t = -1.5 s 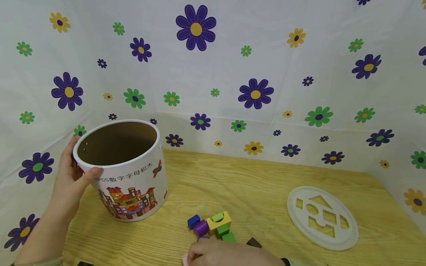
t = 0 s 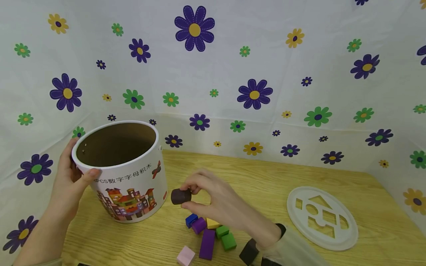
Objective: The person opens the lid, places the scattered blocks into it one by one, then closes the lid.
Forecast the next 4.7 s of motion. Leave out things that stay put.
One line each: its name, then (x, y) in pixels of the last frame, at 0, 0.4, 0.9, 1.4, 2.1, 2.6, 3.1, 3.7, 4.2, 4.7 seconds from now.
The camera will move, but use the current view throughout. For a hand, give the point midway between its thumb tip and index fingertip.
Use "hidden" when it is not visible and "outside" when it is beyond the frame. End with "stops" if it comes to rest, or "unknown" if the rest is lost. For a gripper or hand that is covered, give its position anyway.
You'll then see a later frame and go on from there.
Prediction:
dark brown cylinder block: (180, 197) (162, 167) (140, 146) (137, 150) hidden hidden hidden hidden hidden hidden
right hand: (184, 198) (166, 168) (143, 147) (141, 148) (165, 178) (176, 197) (181, 207) (185, 214) (185, 218) (185, 219)

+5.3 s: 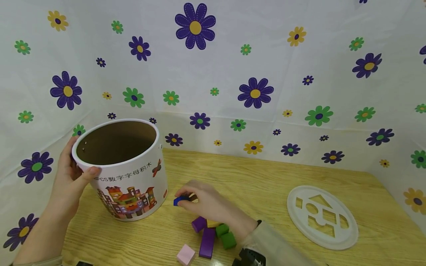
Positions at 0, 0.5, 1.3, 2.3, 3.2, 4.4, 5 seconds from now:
blue block: (180, 200) (173, 175) (152, 153) (136, 153) hidden hidden hidden
right hand: (180, 199) (174, 176) (154, 156) (138, 155) (146, 173) (168, 248) (179, 258)

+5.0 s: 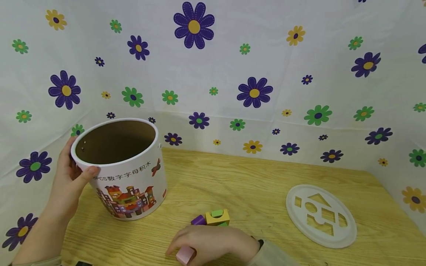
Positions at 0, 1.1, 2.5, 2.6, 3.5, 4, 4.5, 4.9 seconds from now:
pink cube block: (185, 255) (175, 239) (139, 150) (138, 147) (137, 142) stops
right hand: (178, 257) (171, 240) (142, 153) (141, 149) (138, 142) stops

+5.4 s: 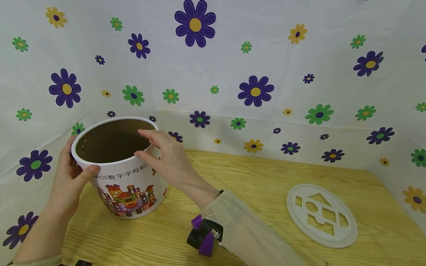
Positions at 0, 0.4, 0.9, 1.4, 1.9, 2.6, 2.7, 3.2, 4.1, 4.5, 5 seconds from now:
yellow arch block: (211, 220) (211, 220) (211, 220) (211, 220) (211, 220) (216, 220) (216, 220) (214, 218) (213, 218) (209, 214) (190, 185)
purple cylinder block: (197, 222) (197, 222) (197, 222) (197, 222) (197, 222) (197, 222) (197, 222) (195, 218) (178, 188) stops
right hand: (142, 143) (148, 153) (177, 181) (198, 197) (215, 206) (218, 212) (217, 211) (218, 212) (218, 215) (215, 212) (200, 185)

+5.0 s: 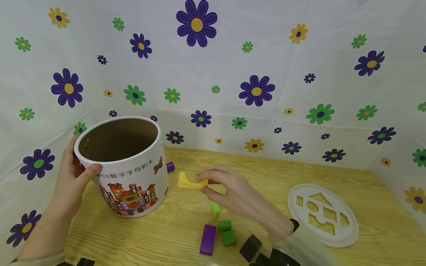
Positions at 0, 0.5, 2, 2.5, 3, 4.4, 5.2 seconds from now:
yellow arch block: (192, 183) (147, 138) hidden hidden hidden hidden hidden
right hand: (201, 185) (160, 142) (152, 154) (171, 167) (194, 184) (214, 208) (212, 204)

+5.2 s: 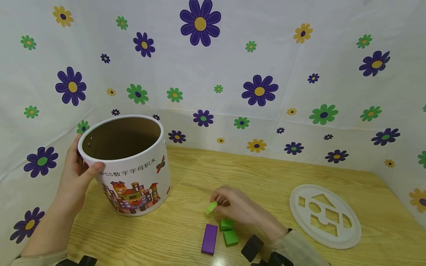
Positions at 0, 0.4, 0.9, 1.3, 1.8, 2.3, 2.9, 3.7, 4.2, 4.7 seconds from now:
light green half-round block: (211, 208) (202, 196) (177, 173) (159, 152) (145, 140) (144, 142) hidden hidden hidden hidden
right hand: (214, 204) (204, 192) (182, 169) (166, 150) (154, 139) (154, 140) (157, 146) (208, 192) (224, 211) (224, 222)

